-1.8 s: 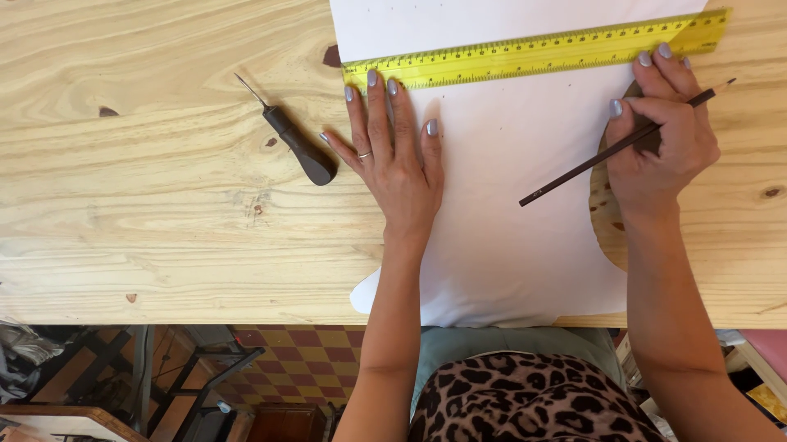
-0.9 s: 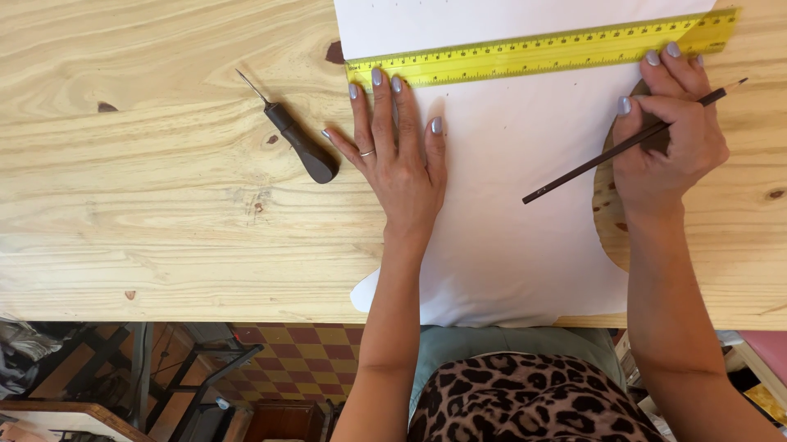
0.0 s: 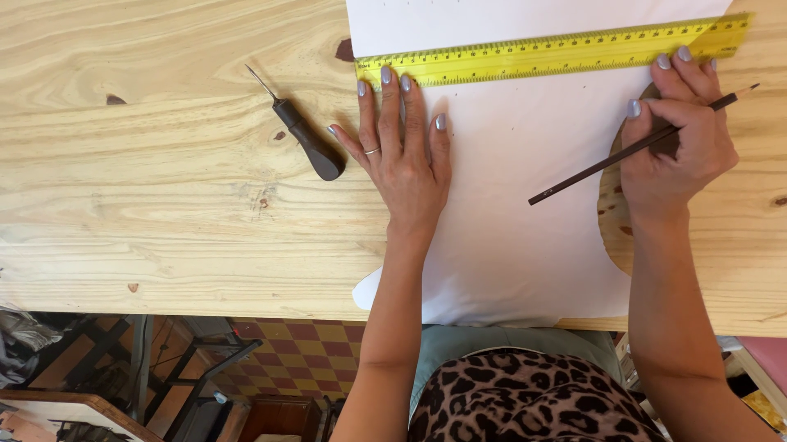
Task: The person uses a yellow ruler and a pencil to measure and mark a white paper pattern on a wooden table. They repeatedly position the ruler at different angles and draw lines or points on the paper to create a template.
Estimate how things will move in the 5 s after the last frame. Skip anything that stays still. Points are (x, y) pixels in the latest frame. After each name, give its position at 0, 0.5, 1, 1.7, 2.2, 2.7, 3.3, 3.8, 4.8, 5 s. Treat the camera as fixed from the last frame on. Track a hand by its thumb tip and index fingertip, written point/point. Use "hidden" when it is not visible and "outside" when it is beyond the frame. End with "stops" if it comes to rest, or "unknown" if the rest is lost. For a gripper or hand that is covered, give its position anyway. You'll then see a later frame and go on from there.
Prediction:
yellow ruler: (553, 55) (559, 64) (562, 35) (567, 17) (609, 40) (682, 21) outside outside stops
dark brown pencil: (643, 144) (654, 145) (643, 139) (641, 123) (623, 151) (748, 106) outside outside outside outside
left hand: (435, 119)/(411, 81) (431, 124)/(427, 95) (470, 118)/(425, 65) (484, 99)/(423, 42) (484, 140)/(474, 110) (496, 133)/(481, 79) (498, 114)/(479, 57) (503, 117)/(493, 61) (488, 110)/(483, 58) (484, 112)/(478, 59)
right hand: (645, 100)/(648, 103) (662, 101)/(664, 101) (637, 97)/(648, 91) (631, 77)/(647, 87) (626, 102)/(640, 89) (745, 61)/outside outside outside outside outside

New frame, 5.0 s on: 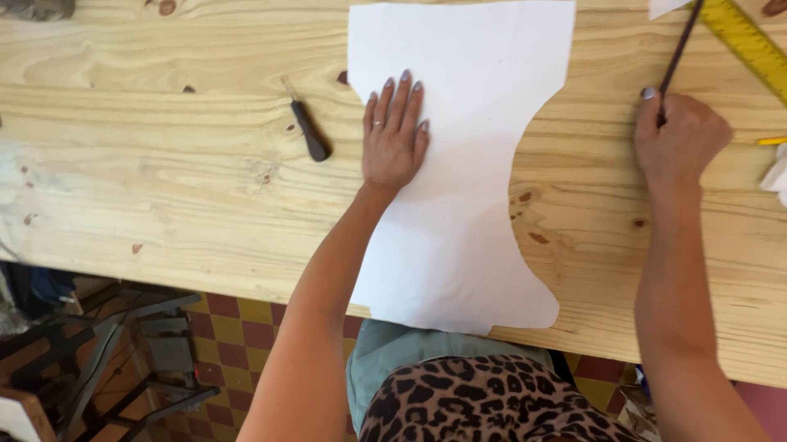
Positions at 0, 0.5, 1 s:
dark brown pencil: (681, 47) (690, 51) (688, 73)
left hand: (425, 121)/(420, 86) (424, 124)/(415, 90) (319, 267)/(327, 255)
right hand: (656, 90)/(667, 131) (653, 82)/(672, 116) (632, 108)/(651, 130)

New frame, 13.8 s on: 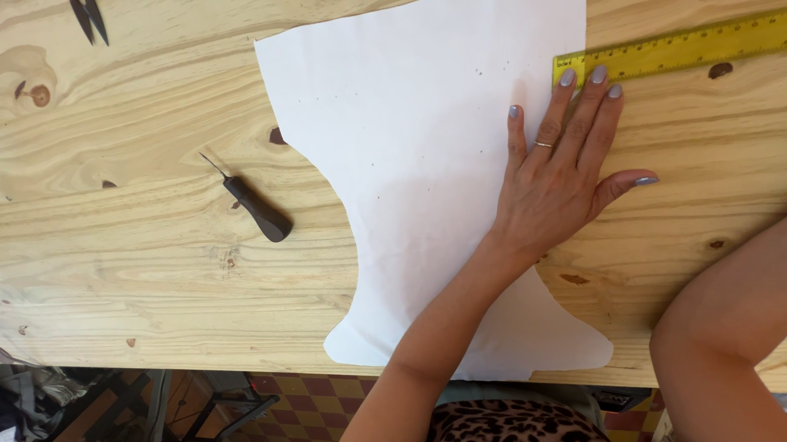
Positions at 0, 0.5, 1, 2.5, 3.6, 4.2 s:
yellow ruler: (689, 48) (687, 45) outside outside outside hidden
dark brown pencil: hidden hidden outside outside outside (548, 350)
left hand: (658, 175)/(617, 91) (656, 173)/(617, 88) (623, 143)/(600, 75) (382, 347)/(384, 333) (360, 317)/(341, 296) (269, 240)/(240, 240)

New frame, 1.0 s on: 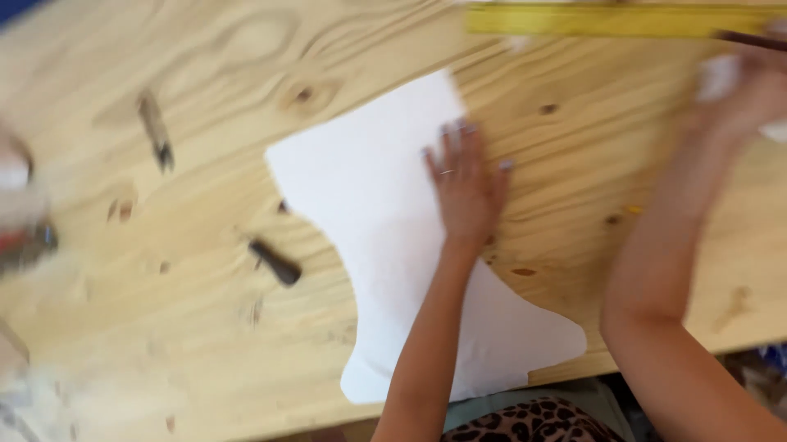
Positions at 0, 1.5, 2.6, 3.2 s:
dark brown pencil: (756, 41) outside (730, 175) (500, 316)
left hand: (506, 163)/(473, 127) (380, 348)/(379, 332) (361, 329)/(344, 312) (286, 275)/(265, 283)
right hand: (743, 37)/(777, 29) outside (689, 147)/(687, 144) (482, 313)/(481, 297)

